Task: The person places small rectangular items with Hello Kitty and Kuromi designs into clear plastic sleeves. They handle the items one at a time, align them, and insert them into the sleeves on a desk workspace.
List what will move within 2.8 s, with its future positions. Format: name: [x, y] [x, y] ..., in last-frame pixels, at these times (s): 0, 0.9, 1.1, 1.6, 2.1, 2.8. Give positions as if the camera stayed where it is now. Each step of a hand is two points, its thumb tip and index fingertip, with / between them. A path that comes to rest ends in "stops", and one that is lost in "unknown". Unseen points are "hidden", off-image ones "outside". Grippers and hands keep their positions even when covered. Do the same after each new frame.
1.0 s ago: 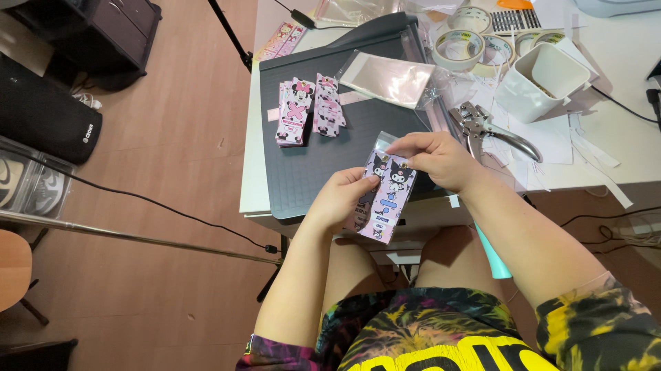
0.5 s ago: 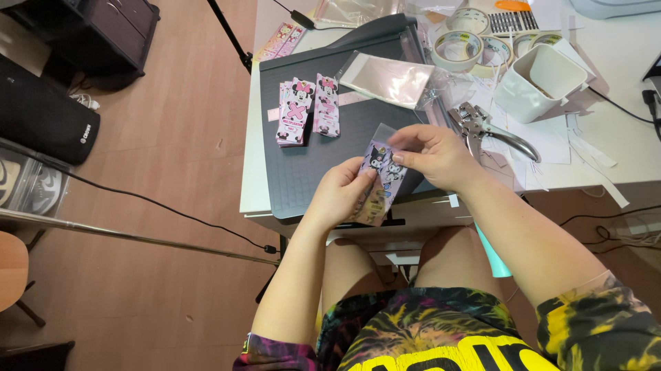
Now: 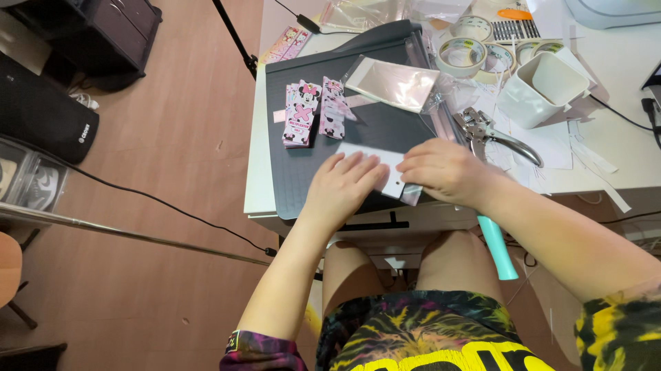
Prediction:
clear plastic sleeve with purple Kuromi cards: [378, 173] [373, 184] [373, 183] [366, 168] [356, 167] [356, 165]
left hand: [380, 175]/[384, 166] [392, 202]/[382, 175] [384, 206]/[368, 172] [358, 186]/[349, 195] [360, 178]/[373, 183] [371, 187]/[364, 175]
right hand: [409, 182]/[401, 181] [414, 194]/[414, 177] [415, 193]/[414, 175] [457, 132]/[431, 140] [388, 206]/[393, 153] [401, 187]/[402, 161]

